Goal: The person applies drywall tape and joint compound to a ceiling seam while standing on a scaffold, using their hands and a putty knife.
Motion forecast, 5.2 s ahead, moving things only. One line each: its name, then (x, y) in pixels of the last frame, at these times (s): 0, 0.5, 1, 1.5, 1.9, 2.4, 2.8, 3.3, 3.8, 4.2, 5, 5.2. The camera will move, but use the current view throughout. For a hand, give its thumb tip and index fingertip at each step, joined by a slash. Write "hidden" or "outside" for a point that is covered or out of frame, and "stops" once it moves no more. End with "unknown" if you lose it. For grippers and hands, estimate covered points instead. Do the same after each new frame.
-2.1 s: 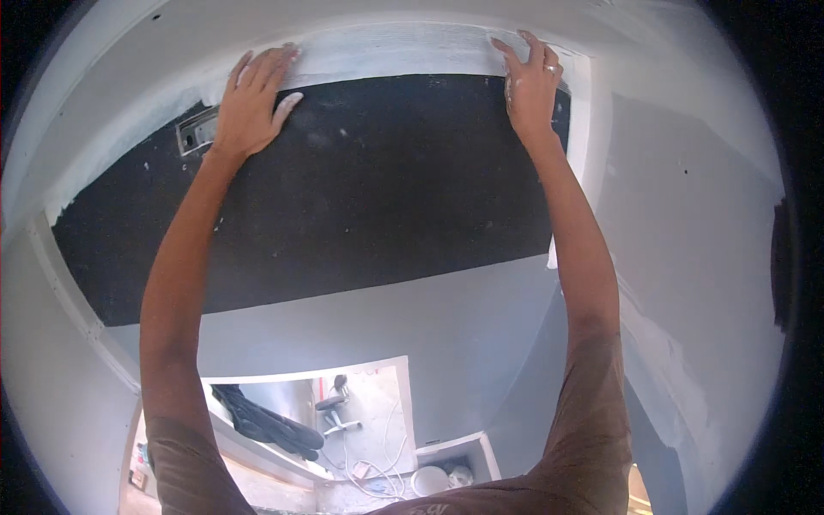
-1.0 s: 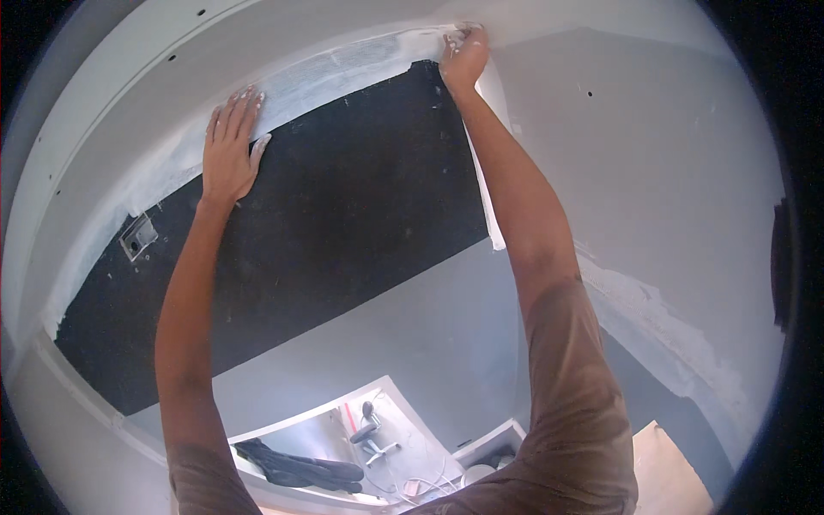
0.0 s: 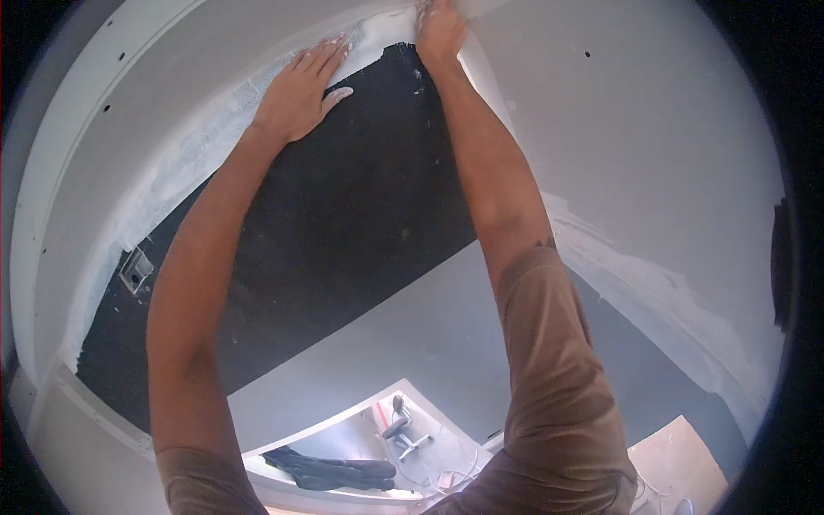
left hand: (349, 84)/(346, 43) (351, 82)/(341, 38) (347, 81)/(333, 37) (340, 81)/(333, 41) (340, 80)/(333, 41) (339, 79)/(333, 40) (341, 79)/(336, 41) (337, 78)/(329, 39) (340, 77)/(332, 41) (337, 80)/(329, 45) (325, 81)/(326, 47) (322, 77)/(324, 47)
right hand: (424, 3)/outside outside (413, 36)/(408, 15) (403, 34)/(403, 21) (407, 34)/(406, 20) (417, 39)/(418, 14) (417, 33)/(418, 7) (405, 37)/(402, 17) (400, 50)/(394, 23) (382, 58)/(364, 31) (408, 22)/(409, 7) (413, 21)/(421, 9)

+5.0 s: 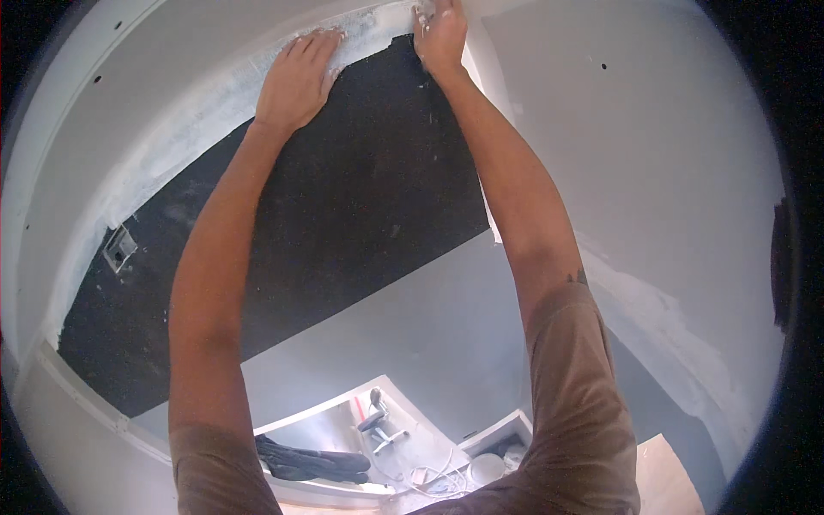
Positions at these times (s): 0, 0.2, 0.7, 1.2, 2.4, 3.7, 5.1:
white mesh drywall tape strip: (219, 103) (217, 106) (221, 108) (213, 120) (180, 142) (218, 112) (204, 125)
left hand: (335, 62)/(341, 27) (332, 58)/(339, 27) (330, 57)/(341, 30) (352, 65)/(366, 37) (164, 167)/(138, 158) (226, 127)/(190, 105) (291, 95)/(267, 55)
right hand: (429, 11)/outside (433, 12)/outside (432, 1)/outside (380, 28)/(362, 7) (380, 11)/(380, 3) (384, 7)/outside outside

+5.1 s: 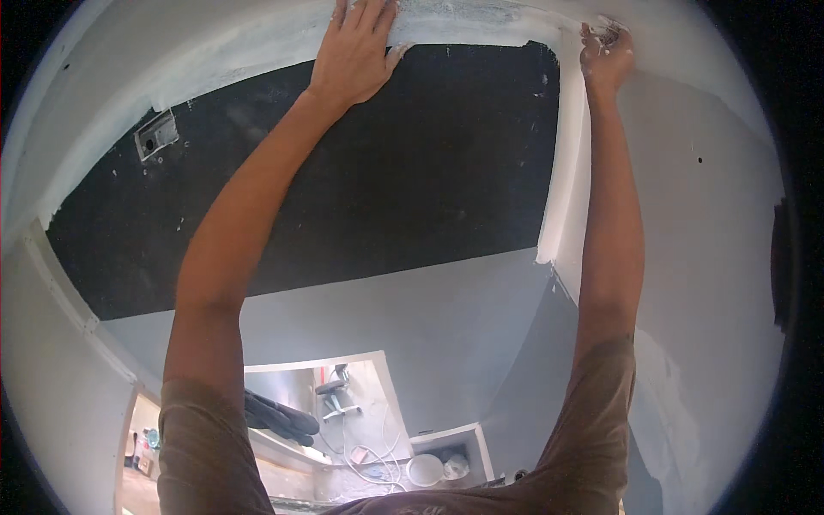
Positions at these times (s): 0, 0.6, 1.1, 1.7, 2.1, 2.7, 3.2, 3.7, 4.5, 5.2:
white mesh drywall tape strip: (296, 41) (293, 47) (289, 46) (298, 44) (298, 46) (294, 49) (294, 49) (293, 48) (295, 41) (254, 53)
left hand: (404, 46)/outside (405, 42)/outside (402, 40)/outside (404, 34)/outside (406, 35)/outside (405, 37)/outside (405, 36)/outside (402, 34)/outside (396, 39)/outside (356, 40)/outside
right hand: (592, 27)/(605, 23) (590, 41)/(596, 24) (591, 37)/(599, 26) (588, 33)/(593, 21) (585, 29)/(595, 20) (572, 32)/(576, 25) (550, 41)/(552, 19) (558, 46)/(560, 22) (422, 25)/(424, 3) (443, 21)/outside

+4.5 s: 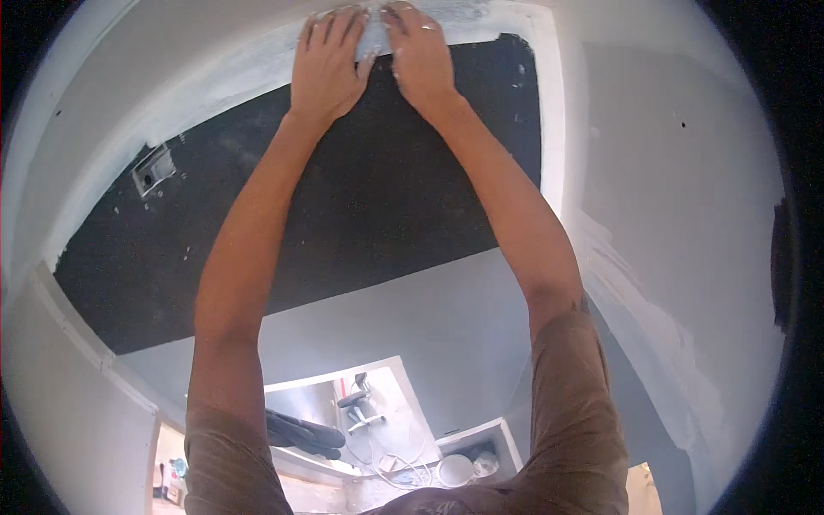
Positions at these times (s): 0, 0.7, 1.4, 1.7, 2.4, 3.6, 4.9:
white mesh drywall tape strip: (270, 67) (233, 83) (235, 82) (237, 86) (222, 88) (180, 113) (175, 110)
left hand: (365, 52)/(358, 14) (328, 58)/(317, 18) (322, 58)/(306, 18) (323, 54)/(298, 19) (297, 60)/(287, 30) (175, 140)/(153, 116) (87, 194)/(78, 194)
right hand: (388, 35)/(387, 13) (408, 27)/(378, 2) (503, 23)/(490, 5) (539, 30)/(539, 8) (353, 16)/(353, 8) (191, 112)/(202, 74) (193, 124)/(174, 105)

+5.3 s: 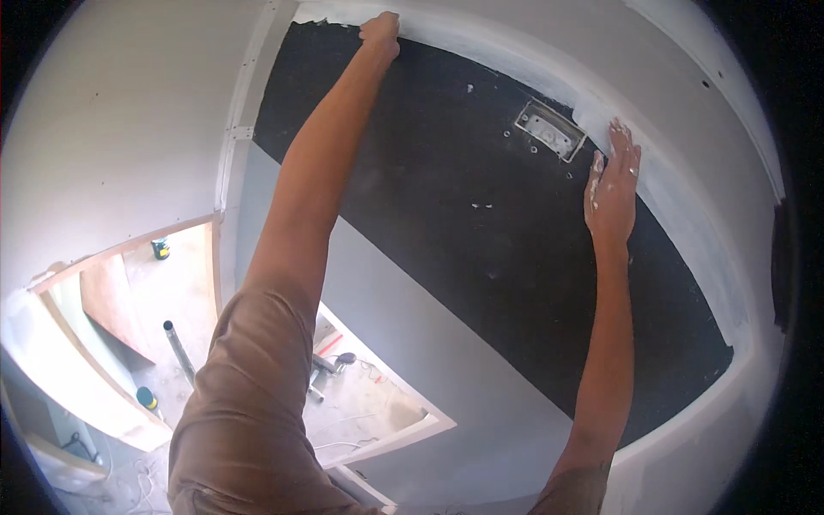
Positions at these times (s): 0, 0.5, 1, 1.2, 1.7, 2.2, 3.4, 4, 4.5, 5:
white mesh drywall tape strip: (595, 116) (598, 123) (602, 125) (601, 124) (600, 124) (596, 120) (597, 120) (575, 97) (571, 97) (600, 131)
left hand: (394, 16)/(388, 19) (385, 3)/(393, 7) (381, 3)/(391, 9) (381, 5)/(392, 12) (367, 20)/(374, 13) (377, 23)/(384, 13) (415, 27)/(413, 22) (426, 20)/(424, 19) (433, 19)/(419, 21) (438, 36)/(420, 26)
right hand: (605, 154)/(616, 126) (605, 158)/(616, 130) (605, 158)/(617, 131) (604, 159)/(615, 131) (603, 162)/(619, 135) (600, 161)/(615, 132) (601, 159)/(616, 129) (583, 125)/(592, 102) (578, 121)/(594, 97) (628, 165)/(633, 140)

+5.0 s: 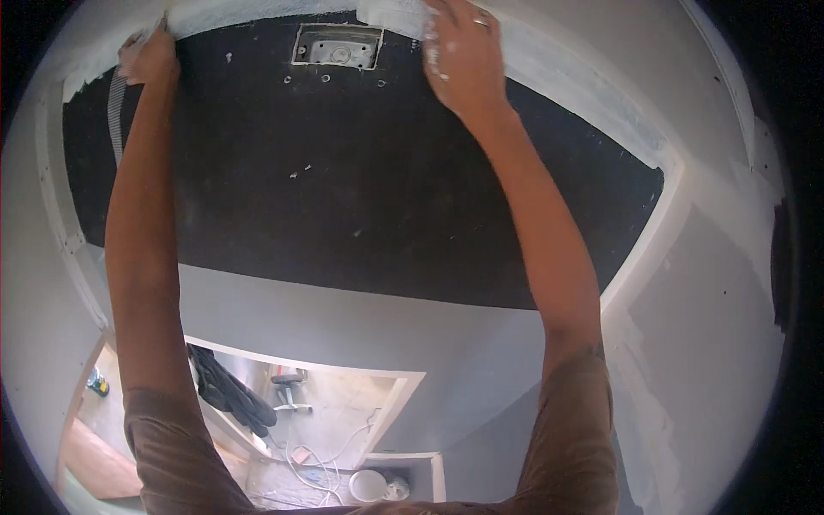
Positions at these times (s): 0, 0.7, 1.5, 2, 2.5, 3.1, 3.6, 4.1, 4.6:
white mesh drywall tape strip: (386, 13) (389, 9) (402, 15) (411, 21) (389, 18) (416, 26) (423, 22) (418, 19) (415, 18)
left hand: (174, 24)/(155, 27) (151, 15)/(117, 51) (129, 35)/(133, 17) (125, 45)/(126, 28) (129, 40)/(123, 36) (138, 47)/(131, 31) (124, 44)/(121, 32) (126, 36)/(117, 38) (120, 44)/(119, 30)
right hand: (434, 28)/outside (564, 82)/(557, 56) (649, 150)/(643, 132) (660, 168)/(662, 154) (606, 95)/(601, 96) (663, 165)/(661, 156) (658, 155)/(671, 152) (657, 158)/(667, 156) (652, 158)/(660, 157)

